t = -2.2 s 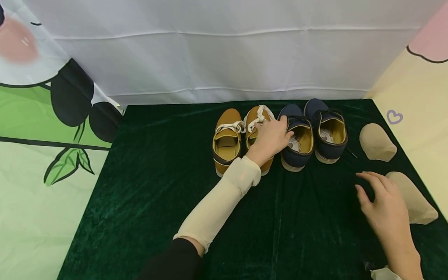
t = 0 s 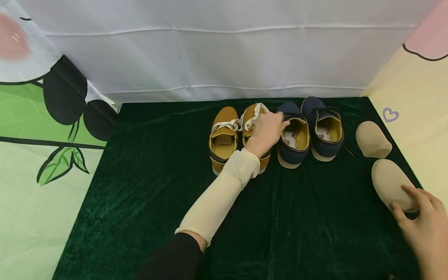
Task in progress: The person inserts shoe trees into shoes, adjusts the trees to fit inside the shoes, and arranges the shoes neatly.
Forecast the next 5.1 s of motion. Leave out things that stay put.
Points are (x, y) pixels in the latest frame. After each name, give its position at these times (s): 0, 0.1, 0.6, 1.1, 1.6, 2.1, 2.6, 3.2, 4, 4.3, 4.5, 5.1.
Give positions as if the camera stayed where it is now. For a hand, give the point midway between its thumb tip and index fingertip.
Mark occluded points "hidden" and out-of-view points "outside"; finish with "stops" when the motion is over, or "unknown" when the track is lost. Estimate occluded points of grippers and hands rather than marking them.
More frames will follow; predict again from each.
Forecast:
beige shoe tree: (393, 184) (388, 182) (370, 172) (349, 162) (330, 156) (318, 149) (305, 144) (300, 140) (296, 136) (296, 135) (298, 135) (300, 134)
left hand: (278, 123) (278, 122) (280, 118) (280, 120) (281, 120) (279, 123) (281, 121) (285, 118) (285, 120) (284, 122) (286, 123) (293, 130)
right hand: (396, 196) (391, 194) (370, 182) (346, 171) (331, 160) (322, 152) (306, 144) (299, 138) (294, 131) (292, 130) (297, 130) (299, 138)

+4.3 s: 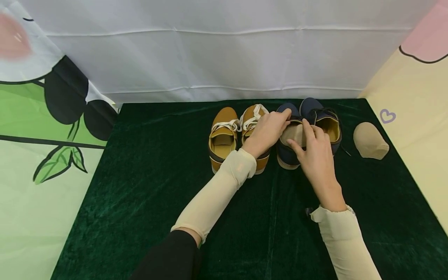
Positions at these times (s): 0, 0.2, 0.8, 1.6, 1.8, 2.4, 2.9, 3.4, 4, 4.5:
left hand: (282, 123) (285, 123) (292, 130) (292, 130) (291, 129) (291, 129) (293, 129) (293, 126) (294, 123) (294, 122)
right hand: (290, 130) (295, 131) (297, 139) stops

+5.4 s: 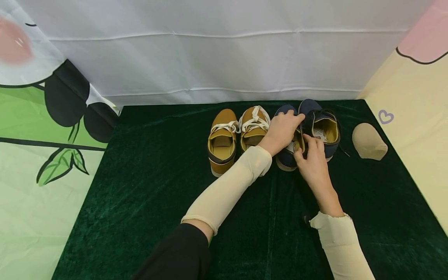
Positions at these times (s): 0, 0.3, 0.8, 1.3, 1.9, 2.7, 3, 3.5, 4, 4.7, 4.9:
beige shoe tree: (369, 142) (369, 142) (369, 142) (369, 142) (369, 142) (365, 139) (364, 138) (367, 137) (367, 136) (354, 140) (349, 141)
left hand: (293, 124) (291, 123) (291, 121) (310, 121) (311, 122) (309, 121) stops
right hand: (295, 141) (296, 142) (307, 144) (324, 145) (341, 146) (364, 143) (365, 142) (366, 143) (370, 141) (359, 143) (356, 144)

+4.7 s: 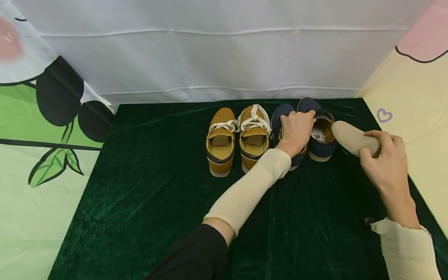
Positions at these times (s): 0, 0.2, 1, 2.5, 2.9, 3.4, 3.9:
beige shoe tree: (354, 139) (350, 140) (337, 136) (325, 128) (328, 128) (325, 129) (323, 128)
right hand: (359, 142) (355, 143) (343, 133) (320, 124) (329, 122) (324, 123) (320, 121)

